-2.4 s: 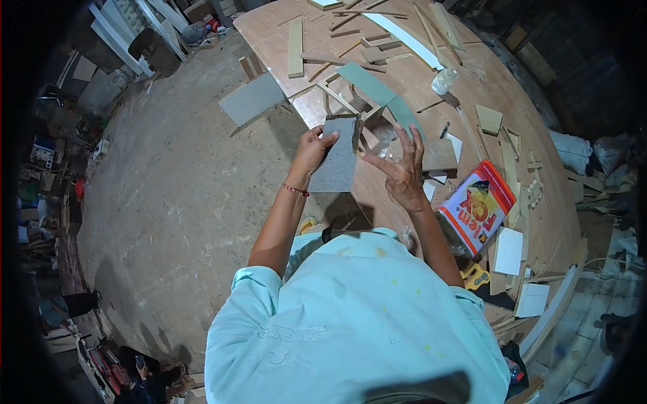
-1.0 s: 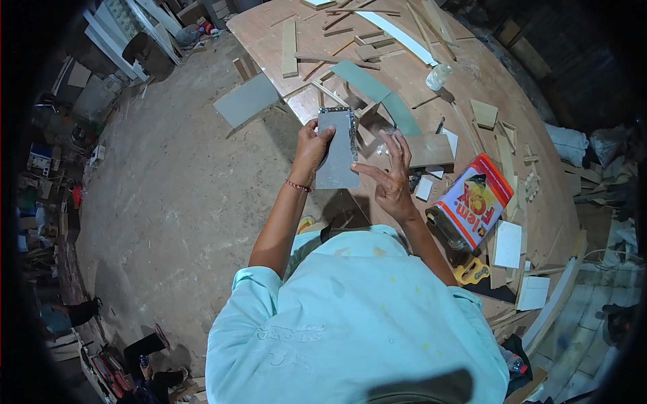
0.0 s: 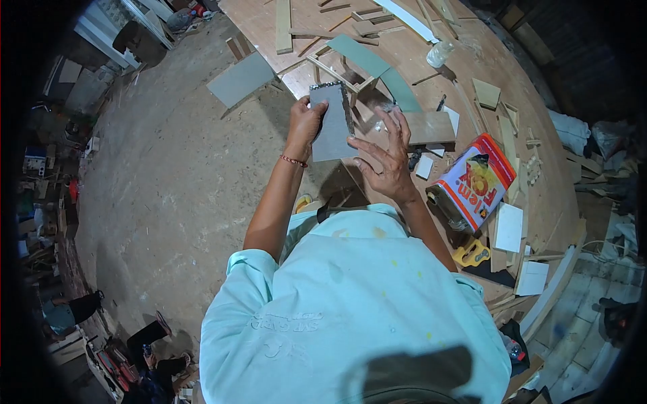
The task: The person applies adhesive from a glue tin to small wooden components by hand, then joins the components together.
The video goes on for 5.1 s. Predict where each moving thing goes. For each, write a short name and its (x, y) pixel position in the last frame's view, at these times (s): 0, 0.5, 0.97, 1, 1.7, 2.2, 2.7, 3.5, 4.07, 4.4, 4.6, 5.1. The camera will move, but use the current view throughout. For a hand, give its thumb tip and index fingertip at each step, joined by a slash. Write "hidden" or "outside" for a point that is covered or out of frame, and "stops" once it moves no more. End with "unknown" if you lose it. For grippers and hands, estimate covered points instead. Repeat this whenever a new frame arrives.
grey rectangular laminate panel: (332, 121) (345, 110) (345, 107) (345, 107) (329, 100) (339, 106) (353, 106) (364, 111) (368, 119) (364, 122) (352, 123) (344, 117)
left hand: (326, 100)/(324, 99) (346, 120)/(347, 117) (347, 126)/(345, 118) (346, 125)/(345, 117) (332, 115)/(331, 108) (337, 119)/(337, 112) (355, 127)/(353, 117) (369, 131)/(365, 121) (371, 141)/(368, 130) (363, 144)/(361, 131) (349, 147)/(348, 134) (340, 139)/(339, 125)
right hand: (371, 156)/(352, 140) (371, 141)/(362, 133) (374, 141)/(369, 138) (374, 141)/(370, 138) (385, 133)/(356, 124) (387, 138)/(359, 126) (401, 151)/(387, 132) (406, 165)/(388, 141) (407, 175)/(389, 153) (413, 148)/(396, 120) (404, 125)/(377, 94) (369, 154)/(357, 139)

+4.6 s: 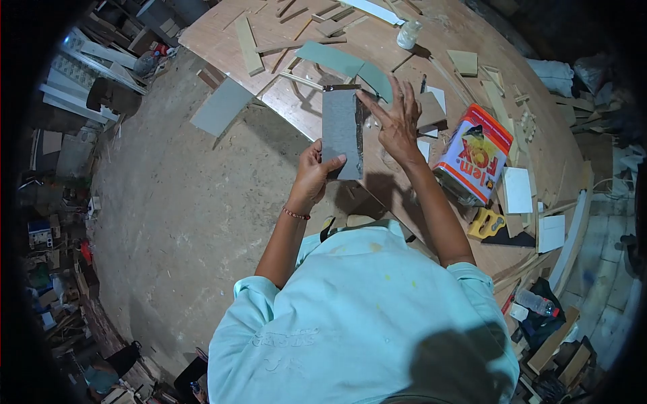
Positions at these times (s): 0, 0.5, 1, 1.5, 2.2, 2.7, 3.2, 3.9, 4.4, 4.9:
grey rectangular laminate panel: (342, 132) (332, 127) (380, 146) (408, 161) (408, 163) (404, 159) (409, 162) (362, 129) (331, 132) (322, 132)
left hand: (344, 157)/(340, 143) (334, 150)/(330, 136) (381, 164)/(378, 158) (410, 182)/(406, 173) (411, 182)/(407, 173) (409, 176)/(405, 169) (416, 177)/(414, 172) (388, 138)/(374, 139) (362, 139)/(344, 145) (354, 134)/(339, 141)
right hand: (393, 121)/(359, 97) (366, 158)/(350, 146) (406, 209)/(399, 190) (425, 197)/(432, 185) (428, 191)/(432, 186) (425, 200)/(434, 183) (476, 198)/(463, 177) (426, 180)/(417, 146) (404, 172)/(387, 142) (400, 166)/(378, 139)

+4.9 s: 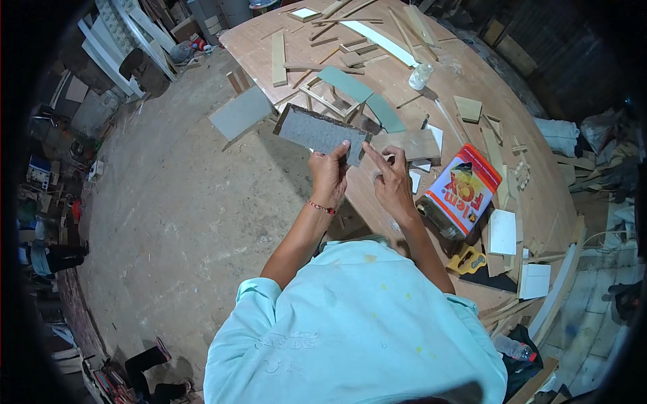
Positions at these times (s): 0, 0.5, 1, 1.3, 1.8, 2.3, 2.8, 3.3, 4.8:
grey rectangular laminate panel: (321, 134) (330, 130) (340, 135) (341, 137) (329, 131) (330, 137) (349, 145) (348, 171) (334, 175)
left hand: (348, 141)/(334, 146) (355, 140)/(348, 139) (358, 140)/(350, 139) (359, 141)/(354, 142) (350, 137)/(347, 137) (348, 135)/(351, 138) (374, 170)/(375, 170) (344, 152)/(338, 145) (336, 147)/(336, 140)
right hand: (383, 177)/(367, 146) (394, 168)/(377, 140) (397, 167)/(382, 136) (395, 165)/(380, 131) (389, 174)/(371, 151) (366, 157)/(386, 129) (376, 134)/(399, 112) (361, 138)/(380, 110) (382, 140)/(353, 126)

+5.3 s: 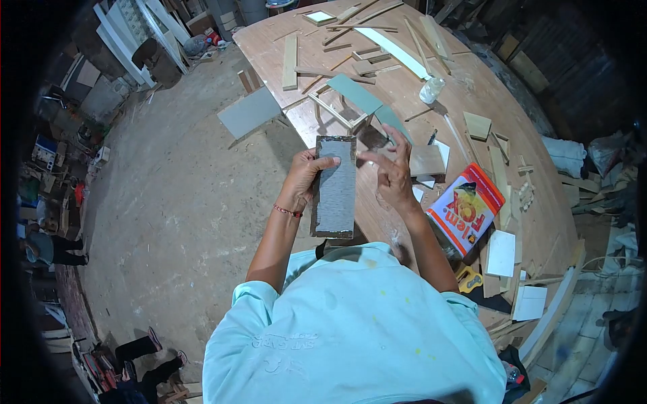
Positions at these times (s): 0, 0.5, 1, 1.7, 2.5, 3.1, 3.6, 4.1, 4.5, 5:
grey rectangular laminate panel: (335, 187) (331, 184) (336, 181) (334, 176) (340, 177) (340, 180) (333, 177) (341, 175) (338, 171) (338, 171)
left hand: (338, 162)/(338, 154) (333, 158)/(333, 151) (335, 156)/(333, 150) (336, 150)/(336, 145) (344, 150)/(346, 150) (346, 152)/(348, 154) (340, 150)/(342, 155) (344, 149)/(342, 148) (339, 145)/(338, 143) (343, 150)/(342, 145)
right hand: (384, 169)/(358, 153) (381, 168)/(350, 156) (377, 175)/(350, 160) (379, 174)/(352, 159) (372, 186)/(358, 152) (363, 179)/(351, 145) (379, 188)/(354, 163) (374, 187)/(359, 162) (378, 188)/(368, 164) (378, 185)/(366, 174)

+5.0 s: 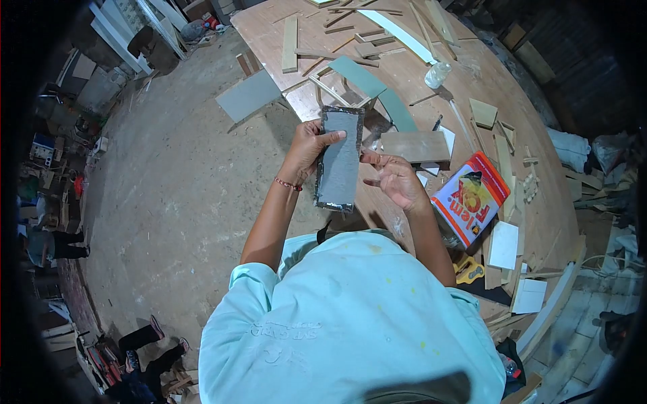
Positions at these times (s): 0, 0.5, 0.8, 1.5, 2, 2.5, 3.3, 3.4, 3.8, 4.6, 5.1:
grey rectangular laminate panel: (340, 158) (341, 162) (339, 159) (339, 160) (346, 169) (326, 176) (349, 171) (348, 171) (340, 171) (351, 173) (359, 175)
left hand: (346, 135)/(344, 130) (344, 137)/(344, 134) (342, 134)/(341, 131) (342, 135)/(342, 131) (353, 145)/(354, 142) (334, 151)/(336, 146) (347, 146)/(346, 145) (347, 168)/(344, 166) (348, 196)/(344, 187) (350, 196)/(350, 189) (352, 199)/(353, 190)
right hand: (382, 173)/(369, 161) (389, 165)/(365, 143) (388, 170)/(356, 160) (390, 172)/(361, 154) (389, 192)/(364, 169) (359, 219)/(332, 193) (371, 195)/(387, 172) (371, 195)/(388, 171) (365, 197)/(375, 175) (374, 229)/(376, 224) (379, 232)/(383, 231)

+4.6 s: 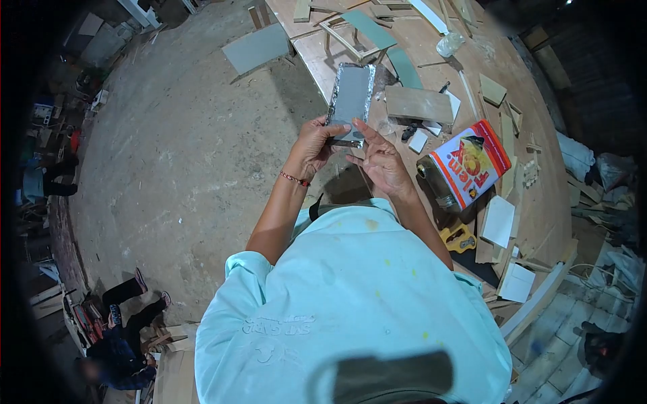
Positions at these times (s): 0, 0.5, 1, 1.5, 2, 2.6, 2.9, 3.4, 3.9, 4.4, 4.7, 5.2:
grey rectangular laminate panel: (351, 103) (358, 106) (343, 93) (346, 93) (361, 106) (358, 111) (353, 114) (343, 108) (343, 107) (392, 129) (403, 146) (396, 147)
left hand: (346, 126)/(348, 120) (349, 129)/(351, 122) (337, 119)/(335, 111) (339, 120)/(338, 116) (353, 125)/(353, 122) (351, 131)/(349, 128) (348, 132)/(345, 130) (341, 124)/(337, 124) (341, 121)/(339, 119) (389, 146)/(387, 142) (399, 166)/(398, 160) (391, 167)/(392, 162)
right hand: (368, 162)/(371, 156) (373, 165)/(378, 163) (379, 165)/(370, 137) (378, 164)/(365, 138) (382, 154)/(362, 124) (373, 158)/(363, 141) (385, 161)/(363, 142) (387, 152)/(363, 137) (397, 130)/(362, 123) (400, 192)/(408, 165) (408, 189)/(421, 175) (412, 179)/(419, 178)

